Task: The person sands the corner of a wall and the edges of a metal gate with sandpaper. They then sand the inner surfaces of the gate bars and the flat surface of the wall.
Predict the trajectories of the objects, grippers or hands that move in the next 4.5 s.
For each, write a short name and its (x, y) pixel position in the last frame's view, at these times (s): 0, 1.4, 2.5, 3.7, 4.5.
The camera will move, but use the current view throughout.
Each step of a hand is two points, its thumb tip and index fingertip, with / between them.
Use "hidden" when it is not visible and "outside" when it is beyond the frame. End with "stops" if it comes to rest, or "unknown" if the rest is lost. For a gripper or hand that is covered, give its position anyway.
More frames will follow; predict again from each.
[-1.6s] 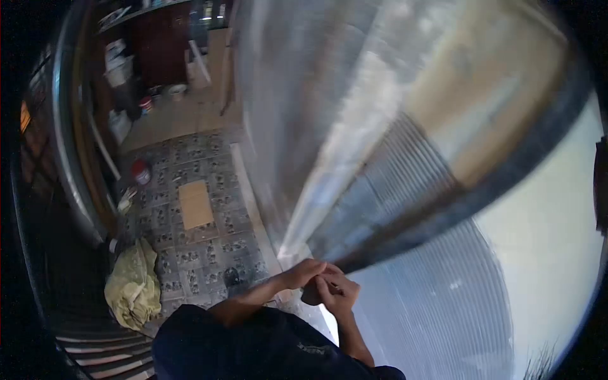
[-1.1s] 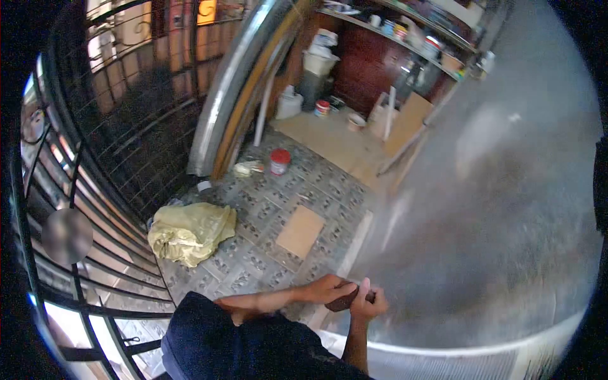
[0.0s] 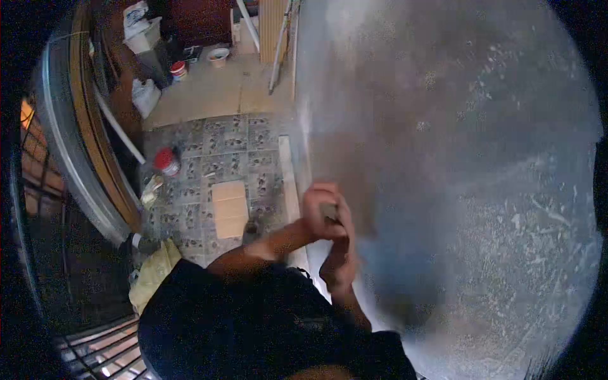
reddish-brown sandpaper sheet: (331, 215) (367, 113) (337, 15) outside outside
left hand: (350, 236)/(336, 198) (359, 101)/(388, 101) (313, 4)/(343, 2) outside unknown
right hand: (341, 244)/(339, 208) (376, 114)/(392, 124) (323, 24)/(350, 37) outside outside

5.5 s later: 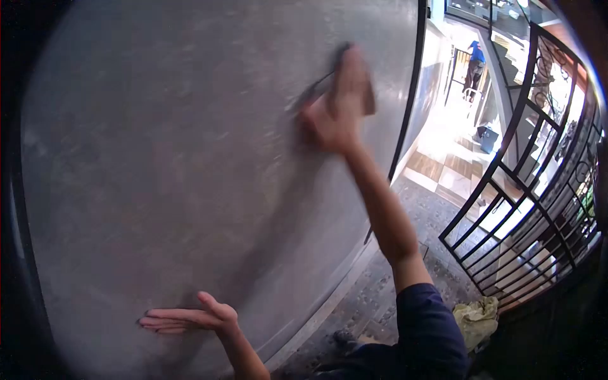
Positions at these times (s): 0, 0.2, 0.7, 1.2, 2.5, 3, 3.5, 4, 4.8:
reddish-brown sandpaper sheet: (350, 91) (359, 96) (396, 85) (412, 100) (355, 147) (389, 117) (405, 88) (355, 84) (128, 190)
left hand: (194, 294)/(149, 310) (260, 249)/(215, 267) (264, 253)/(230, 271) (325, 198)/(277, 214) (263, 249)/(225, 265) (263, 250)/(221, 266) (260, 251)/(218, 267) (264, 258)/(214, 273) (200, 150)/(121, 105)
right hand: (299, 104)/(345, 56) (323, 138)/(335, 71) (376, 101)/(392, 65) (397, 88)/(410, 73) (335, 191)/(329, 125) (369, 136)/(376, 95) (386, 86)/(397, 63) (353, 158)/(316, 71) (420, 96)/(382, 49)

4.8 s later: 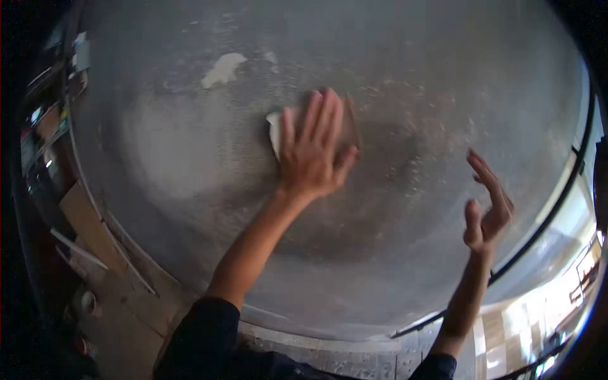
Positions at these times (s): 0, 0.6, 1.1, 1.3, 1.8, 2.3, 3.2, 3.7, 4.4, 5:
reddish-brown sandpaper sheet: (312, 131) (166, 56) (119, 78) (124, 117) (141, 150) (120, 152) (153, 150) (122, 114) (173, 124) (167, 77)
left hand: (354, 146)/(335, 99) (186, 42)/(170, 22) (128, 69)/(123, 54) (133, 109)/(125, 95) (148, 148)/(146, 128) (129, 149)/(121, 137) (158, 163)/(153, 146) (134, 116)/(130, 101) (173, 138)/(174, 116) (174, 98)/(171, 72)
right hand: (469, 197)/(474, 161) (325, 186)/(332, 163) (152, 130)/(146, 98) (156, 125)/(151, 90) (162, 115)/(172, 89) (178, 119)/(188, 103) (206, 111)/(214, 106) (231, 117)/(233, 115) (201, 105)/(205, 114) (208, 122)/(217, 138)

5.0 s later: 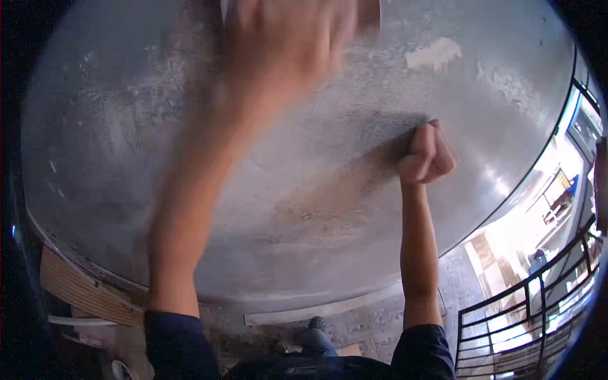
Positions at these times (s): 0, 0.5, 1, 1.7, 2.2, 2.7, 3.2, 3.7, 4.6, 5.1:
reddish-brown sandpaper sheet: (309, 14) (458, 27) (482, 161) (455, 157) (460, 152) (508, 151) (503, 139) (493, 160) (533, 129) (517, 58)
left hand: (330, 66)/(339, 9) (399, 14)/outside (505, 148)/(514, 125) (448, 173)/(454, 134) (443, 159)/(457, 131) (450, 186)/(468, 138) (446, 221)/(457, 160) (468, 210)/(470, 170) (436, 231)/(435, 199) (356, 226)/(333, 198)
right hand: (427, 128)/(420, 147) (437, 149)/(426, 160) (454, 193)/(478, 152) (447, 186)/(464, 143) (446, 188)/(460, 138) (485, 136)/(509, 131) (478, 158)/(500, 126) (488, 181)/(504, 140) (503, 160)/(519, 125) (483, 94)/(505, 48)

